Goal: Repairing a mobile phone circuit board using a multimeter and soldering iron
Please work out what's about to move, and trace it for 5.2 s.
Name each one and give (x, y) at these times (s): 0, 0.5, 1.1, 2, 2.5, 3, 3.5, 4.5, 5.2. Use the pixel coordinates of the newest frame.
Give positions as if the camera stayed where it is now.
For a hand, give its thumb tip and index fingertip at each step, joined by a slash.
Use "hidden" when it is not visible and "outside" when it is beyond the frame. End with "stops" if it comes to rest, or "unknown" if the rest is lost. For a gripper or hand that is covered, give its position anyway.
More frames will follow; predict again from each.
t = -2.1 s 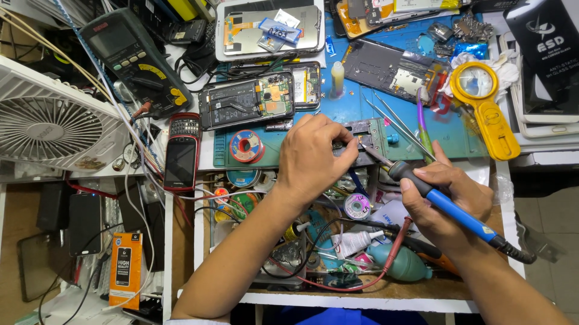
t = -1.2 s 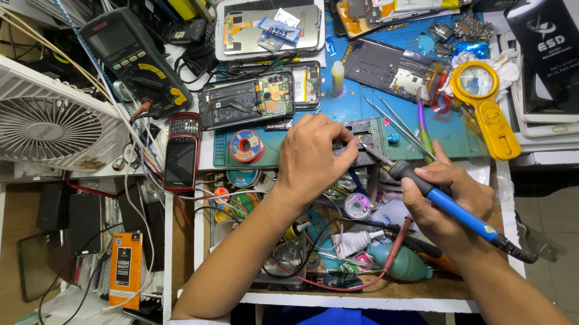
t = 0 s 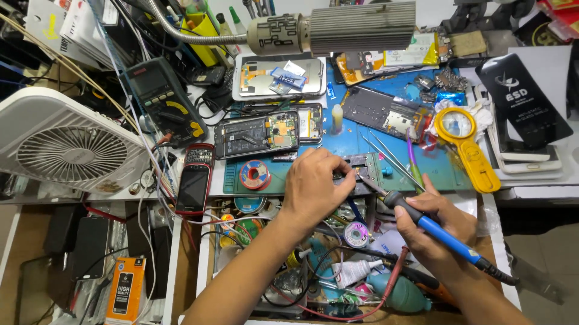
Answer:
blue soldering iron: (431, 227) (430, 226) (435, 225) (438, 226) (439, 226) (443, 224) (464, 221) (465, 223) (443, 222)
left hand: (352, 172)/(346, 173) (352, 171)/(345, 173) (350, 171)/(345, 172) (351, 171)/(347, 172) (350, 170)/(346, 170) (347, 171)/(350, 162) (353, 168)/(353, 163) (353, 169)/(352, 164) (342, 192)/(338, 187)
right hand: (399, 211)/(407, 203) (398, 210)/(407, 204) (402, 208)/(413, 203) (406, 208)/(414, 204) (406, 208)/(416, 203) (411, 208)/(421, 202) (433, 200)/(444, 201) (435, 203)/(445, 202) (413, 209)/(422, 207)

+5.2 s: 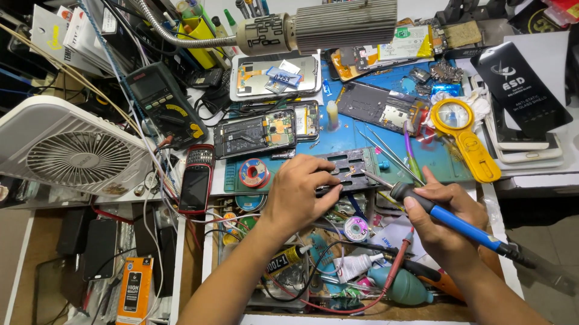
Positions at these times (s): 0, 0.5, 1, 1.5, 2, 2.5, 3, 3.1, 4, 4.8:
blue soldering iron: (441, 214) (433, 213) (432, 214) (432, 213) (434, 213) (435, 213) (429, 218) stops
small circuit board: (331, 177) (345, 174) (345, 173) (344, 173) (345, 173) (351, 165) (354, 162) (355, 162) (353, 161) (350, 161)
left hand: (340, 186)/(336, 182) (342, 176)/(339, 173) (342, 176)/(339, 173) (343, 176)/(339, 172) (343, 177)/(339, 173) (347, 182)/(345, 174) stops
right hand: (410, 201)/(419, 199) (403, 202)/(411, 199) (401, 203)/(410, 199) (401, 203)/(410, 198) (404, 202)/(412, 198) (404, 202)/(413, 195) (397, 204)/(405, 198) stops

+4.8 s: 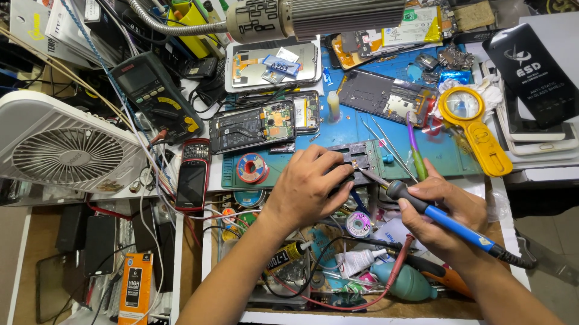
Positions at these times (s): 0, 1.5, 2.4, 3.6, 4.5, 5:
blue soldering iron: (434, 214) (434, 215) (433, 217) (433, 217) (433, 217) (446, 220)
right hand: (401, 202)/(411, 197) (399, 204)/(409, 199) (400, 205)/(408, 201) (401, 206)/(408, 201) (399, 206)/(409, 201) (412, 205)/(422, 197)

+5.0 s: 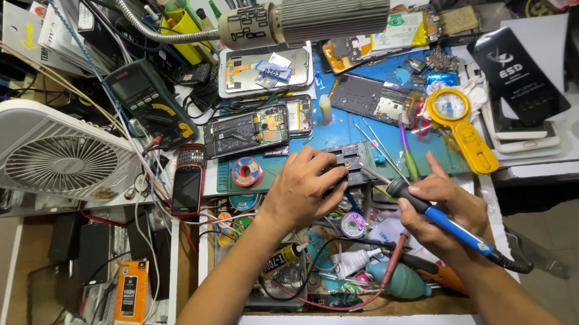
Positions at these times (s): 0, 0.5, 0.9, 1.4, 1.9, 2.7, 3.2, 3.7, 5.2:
blue soldering iron: (436, 216) outside outside outside stops
metal circuit board holder: (350, 164) (350, 164) (350, 164) (350, 164) (339, 164) outside hidden hidden hidden
small circuit board: (346, 166) (324, 177) (306, 185) (305, 176) (306, 172) (295, 171) (330, 165) (323, 165) (320, 168)
left hand: (347, 183)/(345, 172) (333, 191)/(334, 170) (316, 188)/(307, 181) (310, 178)/(303, 171) (302, 173)/(300, 169) (300, 173)/(296, 169) (339, 166)/(337, 160) (333, 163)/(332, 159) (331, 169)/(325, 163)
right hand: (404, 203)/(413, 195) outside outside (451, 50)/(480, 15) (355, 190)/(327, 136) outside unknown

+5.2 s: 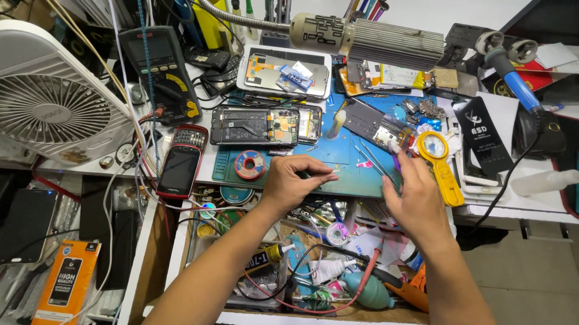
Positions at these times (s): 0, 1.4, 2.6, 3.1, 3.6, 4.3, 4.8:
purple and green toothbrush: (399, 168) (367, 162) (378, 174) stops
translucent squeeze bottle: (543, 183) hidden (551, 182) (473, 211) (393, 196) (394, 199) (392, 202)
left hand: (334, 178)/(331, 171) (337, 185)/(336, 177) stops
right hand: (388, 178)/(398, 152) (346, 181)/(341, 182) (523, 180)/outside (451, 215)/(490, 197) (404, 197)/(395, 186) (406, 200)/(395, 188) (403, 201)/(391, 190)

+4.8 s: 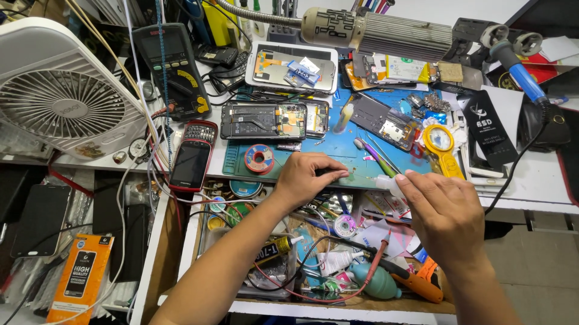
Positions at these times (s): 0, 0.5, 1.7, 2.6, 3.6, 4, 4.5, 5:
purple and green toothbrush: (380, 161) (380, 161) (380, 161) (380, 161) (380, 161) (384, 162) (383, 184) (381, 190)
translucent squeeze bottle: (399, 187) (441, 189) (572, 181) (562, 169) (569, 175) stops
left hand: (346, 174)/(347, 169) (348, 175)/(345, 171) (345, 174)/(340, 173) (345, 176)/(340, 174) (345, 177)/(339, 175) (341, 176)/(338, 176) (343, 177)/(339, 177) (346, 183)/(345, 181)
right hand: (409, 188)/(398, 177) (427, 200)/(445, 177) outside (546, 177)/(552, 180) (491, 198)/(497, 190) (386, 175)/(393, 171) (385, 196)/(386, 180) (386, 202)/(378, 189)

